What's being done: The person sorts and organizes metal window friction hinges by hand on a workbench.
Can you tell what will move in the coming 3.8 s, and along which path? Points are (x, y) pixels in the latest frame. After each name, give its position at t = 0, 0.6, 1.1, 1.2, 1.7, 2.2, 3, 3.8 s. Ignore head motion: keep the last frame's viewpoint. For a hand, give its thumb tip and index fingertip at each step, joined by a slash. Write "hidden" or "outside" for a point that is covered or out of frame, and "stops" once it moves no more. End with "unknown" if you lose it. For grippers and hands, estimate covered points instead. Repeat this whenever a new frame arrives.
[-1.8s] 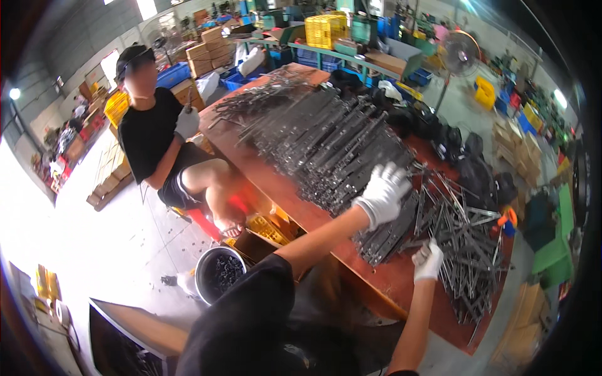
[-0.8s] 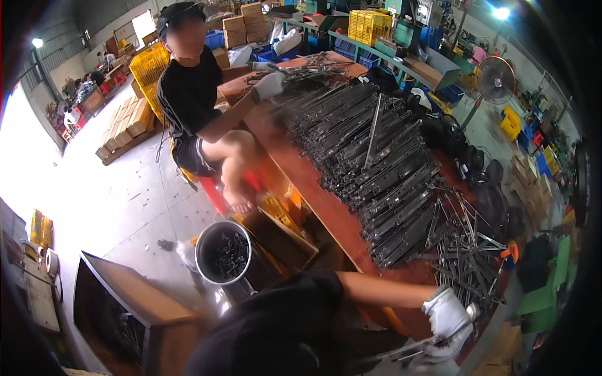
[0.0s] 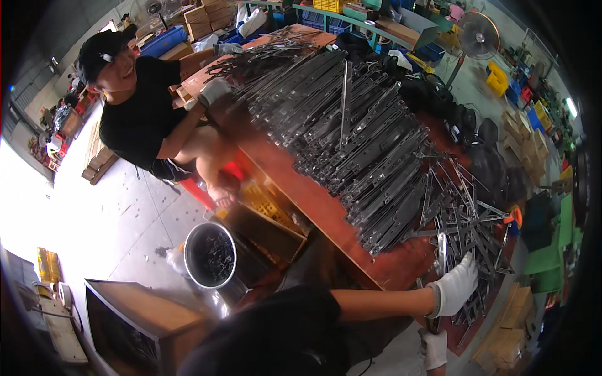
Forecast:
steel friction hinge: (440, 277) (411, 286) (424, 302) (419, 311) (413, 293) (428, 126) hidden hidden
steel friction hinge: hidden hidden hidden hidden hidden hidden (433, 225) (431, 212)
left hand: (462, 305)/(471, 291) (431, 307)/(451, 293) (434, 318)/(449, 309) (429, 312)/(440, 305) (434, 303)/(450, 290) (423, 170)/(448, 152) (439, 210)/(437, 201) (456, 226)/(468, 204)
right hand: (421, 333)/(425, 340) (384, 318)/(384, 325) (385, 329)/(385, 338) (384, 328)/(382, 333) (379, 322)/(379, 320) (379, 292)/(382, 283) (385, 316)/(384, 311) (407, 316)/(405, 311)

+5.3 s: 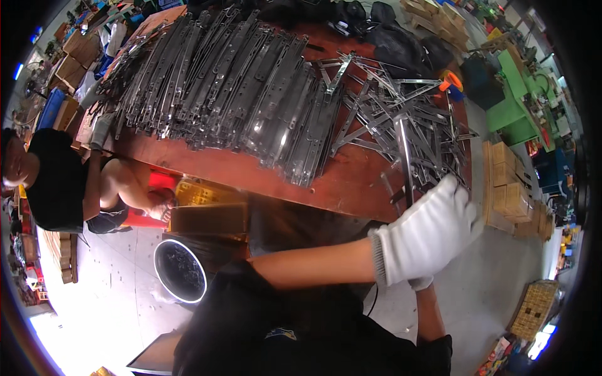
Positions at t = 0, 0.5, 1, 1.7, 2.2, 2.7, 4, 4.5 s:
steel friction hinge: (404, 174) (354, 181) (355, 182) (240, 72) hidden hidden hidden hidden
steel friction hinge: hidden hidden hidden (348, 119) (357, 111) (365, 150) (414, 179) (362, 164)
left hand: (450, 238)/(461, 220) (391, 181)/(412, 169) (386, 184)/(403, 169) (260, 83)/(263, 61) (356, 139)/(363, 122) (354, 159)/(355, 145) (401, 290)/(422, 274) (401, 177)/(411, 153)
right hand: (401, 239)/(399, 241) (350, 231)/(349, 241) (342, 226)/(346, 236) (404, 154)/(418, 139) (395, 240)/(391, 235) (358, 229)/(350, 219) (379, 240)/(378, 237) (356, 217)/(354, 222)

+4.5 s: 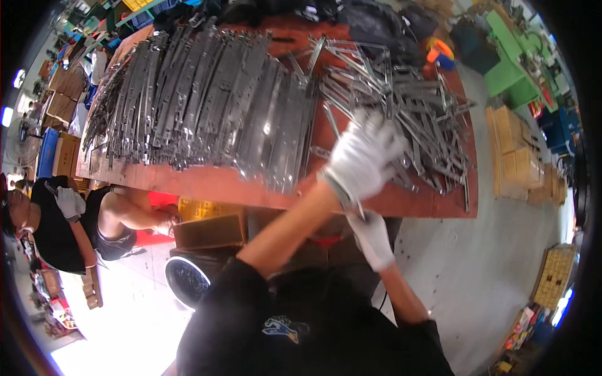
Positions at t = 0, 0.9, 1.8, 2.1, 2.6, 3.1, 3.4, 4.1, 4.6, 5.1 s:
steel friction hinge: hidden (384, 169) (383, 169) (400, 189) (399, 193) (326, 188) (333, 195) (269, 138) hidden hidden
steel friction hinge: (316, 55) (316, 55) (316, 55) (316, 55) (316, 55) (316, 55) (316, 55) (315, 50) (314, 48) (340, 3)
left hand: (389, 168)/(396, 140) (347, 187)/(366, 156) (351, 176)/(366, 150) (387, 182)/(386, 174) (427, 213)/(432, 200) (365, 181)/(377, 168) (375, 183)/(382, 166) (301, 105)/(316, 85) (315, 70)/(310, 61) (354, 45)/(356, 30)
right hand: (347, 215)/(347, 220) (321, 222)/(322, 216) (401, 195)/(403, 189) (423, 239)/(427, 223) (394, 240)/(397, 241) (332, 239)/(333, 243) (324, 244)/(332, 249) (305, 223)/(305, 213) (367, 242)/(361, 243) (402, 224)/(397, 224)

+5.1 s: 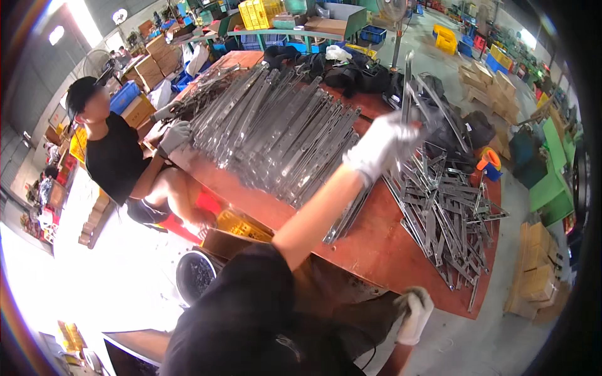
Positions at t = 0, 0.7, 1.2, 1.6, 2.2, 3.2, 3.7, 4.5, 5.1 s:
steel friction hinge: (414, 108) (440, 257) (374, 243) (374, 266) (344, 206) hidden hidden hidden hidden
steel friction hinge: hidden hidden hidden hidden hidden (433, 117) (415, 238) (391, 235) (368, 250)
left hand: (417, 141)/(421, 129) (411, 315)/(408, 304) (410, 253)/(418, 241) (406, 269)/(416, 254) (354, 190)/(378, 174) (311, 279)/(325, 264) (450, 275)/(455, 258) (433, 244)/(432, 230) (403, 250)/(397, 244)
right hand: (408, 300)/(403, 299) (405, 305)/(410, 301) (366, 288)/(366, 299) (344, 303)/(347, 308) (321, 269)/(321, 263) (436, 162)/(438, 155) (412, 302)/(411, 296) (379, 293)/(376, 297) (355, 289)/(353, 297)

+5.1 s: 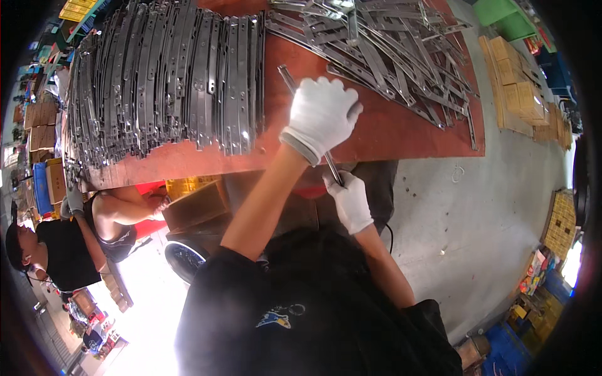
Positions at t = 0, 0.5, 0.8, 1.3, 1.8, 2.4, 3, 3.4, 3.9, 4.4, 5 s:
steel friction hinge: (311, 127) (316, 109) (188, 83) hidden hidden hidden hidden hidden hidden hidden hidden
steel friction hinge: hidden hidden (338, 0) outside outside (379, 93) (385, 92) (347, 123) (324, 127) (252, 68) hidden
bunch of steel friction hinges: hidden hidden hidden hidden hidden hidden hidden hidden hidden (417, 52) (376, 42)
left hand: (356, 106)/(344, 102) (330, 130)/(345, 98) (211, 83)/(214, 54) (316, 15)/outside (325, 36)/(328, 0) (355, 90)/(359, 54) (419, 116)/(403, 76) (375, 113)/(376, 83) (339, 129)/(345, 93) (276, 71)/(284, 40) (325, 27)/(317, 15)
right hand: (324, 179)/(329, 187) (314, 169)/(313, 159) (343, 67)/(349, 59) (346, 34)/(340, 32) (351, 30)/(344, 24) (394, 197)/(398, 170) (397, 192)/(404, 193) (364, 181)/(372, 195) (327, 181)/(328, 186) (428, 93)/(442, 60) (427, 78)/(422, 44)

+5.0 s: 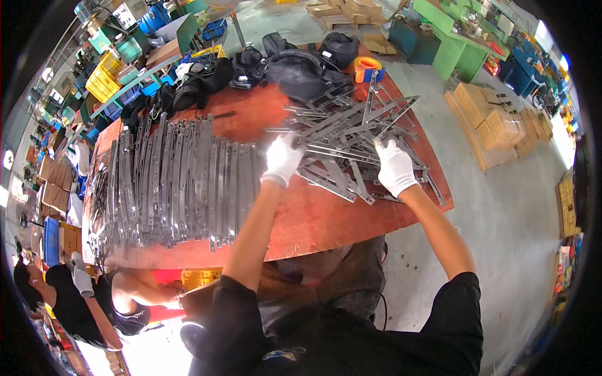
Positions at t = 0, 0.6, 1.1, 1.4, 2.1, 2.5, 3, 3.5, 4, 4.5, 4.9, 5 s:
bunch of steel friction hinges: (343, 149) (391, 129) (312, 201) (312, 204) (320, 218) (321, 241) (318, 233) (236, 184) (233, 193) hidden hidden hidden
pair of steel friction hinges: hidden hidden hidden hidden hidden hidden hidden hidden (306, 163) (321, 134) (313, 196) (314, 200)
left hand: (305, 146)/(299, 136) (326, 152)/(316, 129) (338, 181)/(343, 168) (333, 179)/(330, 160) (338, 192)/(343, 167) (343, 211)/(350, 188) (348, 219)/(353, 196) (250, 198)/(242, 157) (251, 190)/(247, 172) (286, 158)/(279, 145) (284, 156)/(285, 146) (279, 158)/(280, 149)
right hand: (387, 165)/(378, 138) (428, 170)/(428, 157) (364, 250)/(367, 243) (365, 251)/(368, 244) (352, 258)/(352, 250) (357, 278)/(356, 272) (340, 280)/(338, 275) (255, 250)/(261, 235) (319, 192)/(319, 169) (344, 175)/(339, 170) (344, 227)/(347, 229) (347, 227)/(351, 228)

